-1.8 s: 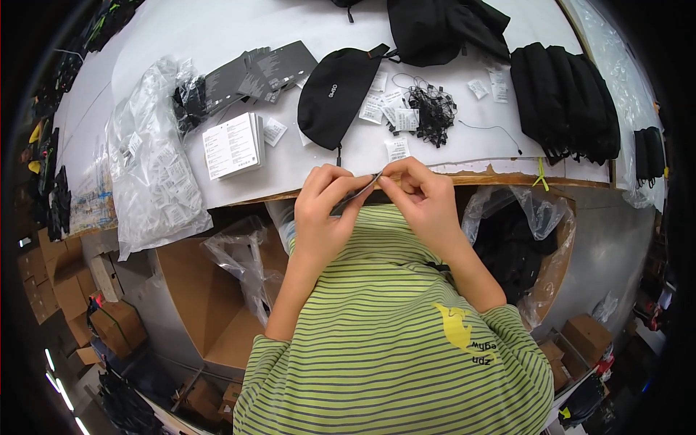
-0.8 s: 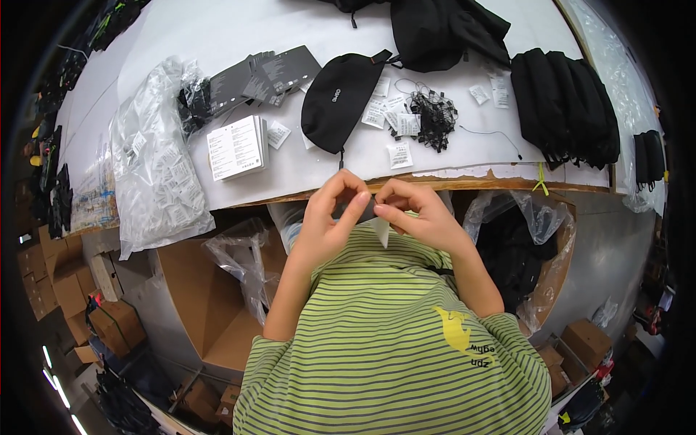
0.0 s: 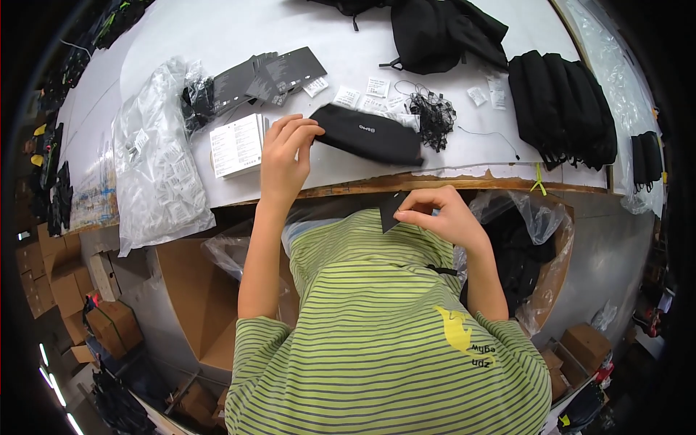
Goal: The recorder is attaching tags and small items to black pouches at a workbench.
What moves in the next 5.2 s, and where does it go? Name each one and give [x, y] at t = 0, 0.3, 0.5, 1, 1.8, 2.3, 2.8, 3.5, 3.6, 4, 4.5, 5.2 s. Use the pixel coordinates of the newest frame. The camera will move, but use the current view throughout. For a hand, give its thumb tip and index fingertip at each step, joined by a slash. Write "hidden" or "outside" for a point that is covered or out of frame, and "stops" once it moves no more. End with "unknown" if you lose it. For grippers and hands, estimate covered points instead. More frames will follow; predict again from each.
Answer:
small black zip pouch: [368, 135] [363, 137] [361, 139] [353, 140] [351, 144] [349, 145] [349, 145] [352, 147] [352, 146] [353, 146] [349, 148] [368, 167]
black and white hang tag with string: [393, 211] [395, 224] [421, 215] [416, 208] [402, 193] hidden hidden hidden hidden hidden hidden hidden
left hand: [307, 137]/[317, 134] [377, 200]/[402, 191] [386, 201]/[402, 189] [364, 205]/[360, 196] [369, 217]/[370, 220] [377, 213]/[374, 217] [376, 212]/[373, 216] [375, 218]/[364, 213] [378, 221]/[364, 212] [377, 224]/[363, 208] [375, 223]/[369, 220] [353, 191]/[365, 171]
right hand: [399, 216]/[402, 217] [412, 218]/[416, 217] [430, 210]/[433, 210] [377, 206]/[377, 197] [408, 187]/[401, 181] [392, 203]/[388, 188] [391, 201]/[391, 179] [378, 211]/[385, 198] [381, 213]/[386, 199] [387, 213]/[392, 197] [384, 203]/[384, 197] [400, 182]/[400, 174]

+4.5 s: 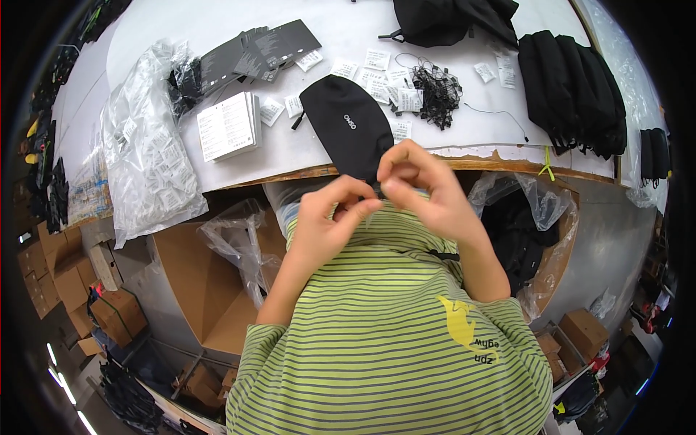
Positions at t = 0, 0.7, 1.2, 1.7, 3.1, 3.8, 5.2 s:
small black zip pouch: [347, 125] [369, 145] [366, 165] [331, 154] [350, 224] [360, 209] [352, 131]
black and white hang tag with string: hidden hidden hidden [420, 200] [348, 133] [353, 144] [376, 138]
left hand: [376, 207]/[369, 204] [353, 171]/[365, 150] [343, 180]/[351, 171] [318, 182]/[306, 169] [341, 262]/[330, 251] [344, 230]/[334, 214] [323, 129]/[268, 95]
right hand: [385, 186]/[386, 179] [404, 163]/[404, 154] [405, 168]/[401, 156] [400, 201]/[395, 169] [361, 129]/[370, 159] [375, 153]/[386, 162] [395, 178]/[407, 170]

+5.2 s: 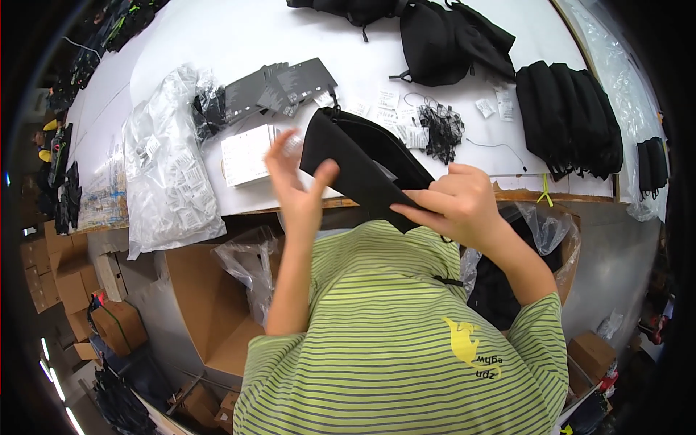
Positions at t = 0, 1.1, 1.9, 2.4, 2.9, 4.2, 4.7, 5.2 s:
small black zip pouch: [364, 165] [400, 197] [342, 161] [377, 188] [483, 138] [609, 127] [612, 132] [610, 138]
left hand: [339, 163]/[288, 129] [398, 194]/[391, 176] [331, 148]/[336, 139] [343, 187]/[312, 143] [420, 229]/[434, 198] [398, 428]/[552, 390] [403, 433]/[520, 398] outside/[553, 392]
right hand: [402, 208]/[413, 201] [433, 167]/[440, 165] [397, 222]/[404, 194] [416, 210]/[409, 168] [513, 174]/[516, 149] [612, 144]/[613, 141] [609, 145]/[616, 151] [602, 140]/[612, 142]

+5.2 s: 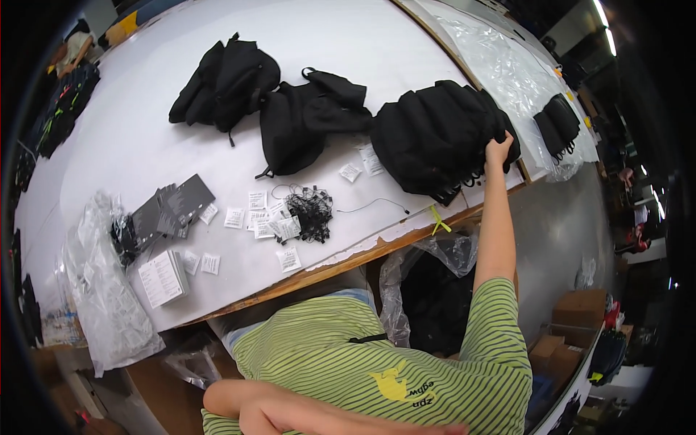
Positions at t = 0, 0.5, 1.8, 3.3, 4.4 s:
small black zip pouch: hidden hidden hidden [283, 112] [214, 214]
black and white hang tag with string: hidden hidden [235, 299] [317, 271] [314, 274]
large black zip pouch: hidden hidden hidden [325, 112] [261, 211]
left hand: outside/[440, 433] [170, 320]/[159, 290] [242, 297]/[237, 290] [300, 155]/[302, 123] [253, 258]/[268, 246]
right hand: [495, 138]/[506, 134] [391, 201]/[391, 192] [256, 286]/[258, 280] [332, 270]/[329, 275] [330, 268]/[328, 271]

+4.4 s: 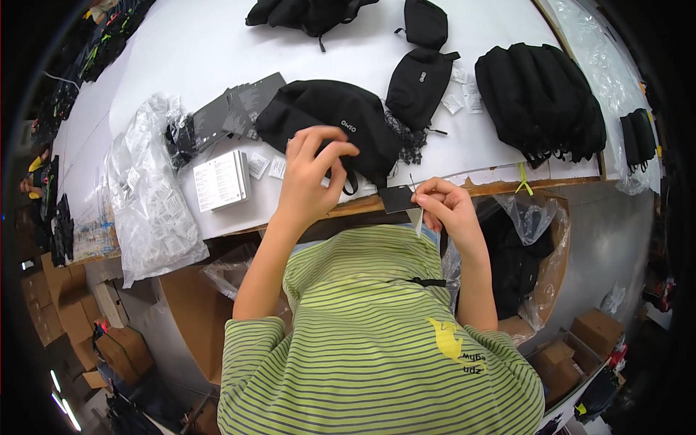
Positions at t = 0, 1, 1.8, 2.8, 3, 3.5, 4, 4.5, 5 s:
small black zip pouch: [296, 117] [293, 166] [290, 174] [294, 172] [297, 168] [306, 178] [313, 169] [336, 208] [330, 218]
black and white hang tag with string: [399, 200] [347, 232] [344, 208] [345, 206] [350, 211] [362, 221] [372, 230] [374, 237] [376, 244]
large black zip pouch: [350, 122] [336, 125] stops
left hand: [334, 171]/[354, 159] [317, 223]/[312, 217] [338, 228]/[338, 229] [346, 228]/[343, 231] [340, 242]/[333, 230] [371, 260]/[366, 253] [333, 230]/[329, 215] [313, 216]/[316, 204] [316, 245]/[323, 231]
right hand: [418, 197]/[413, 200] [330, 223]/[329, 217] [354, 216]/[355, 201] [351, 224]/[354, 208] [342, 240]/[338, 225] [323, 219]/[324, 202] [346, 201]/[347, 185] [370, 210]/[366, 198] [365, 208]/[363, 199]

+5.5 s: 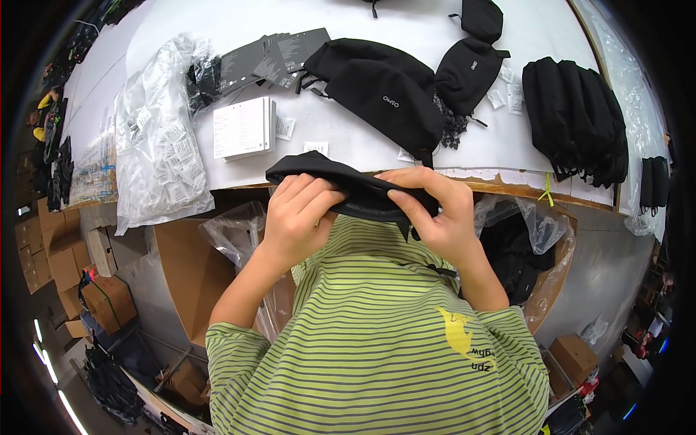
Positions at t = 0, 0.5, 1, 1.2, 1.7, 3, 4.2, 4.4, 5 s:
small black zip pouch: [353, 187] [342, 187] [317, 168] [303, 180] [346, 239] [361, 231] [365, 223] stops
black and white hang tag with string: [405, 229] [407, 213] [409, 199] [446, 189] [405, 131] [437, 135] hidden hidden hidden
crumpled clear plastic bag: [234, 234] [234, 234] [234, 234] [234, 234] [234, 234] [234, 234] [246, 269] [251, 273] [248, 260]
left hand: [326, 208]/[339, 195] [315, 206]/[329, 191] [305, 197]/[291, 190] [287, 201]/[275, 196] [346, 272]/[332, 259] [355, 268]/[344, 255] [271, 207]/[266, 204] [282, 212]/[279, 209] [271, 296]/[263, 297]
right hand: [392, 194]/[389, 179] [389, 205]/[388, 185] [411, 190]/[405, 175] [443, 202]/[432, 180] [420, 130]/[405, 159] [432, 151]/[454, 171] [406, 246]/[413, 227] [406, 245]/[413, 225] [404, 240]/[406, 220]

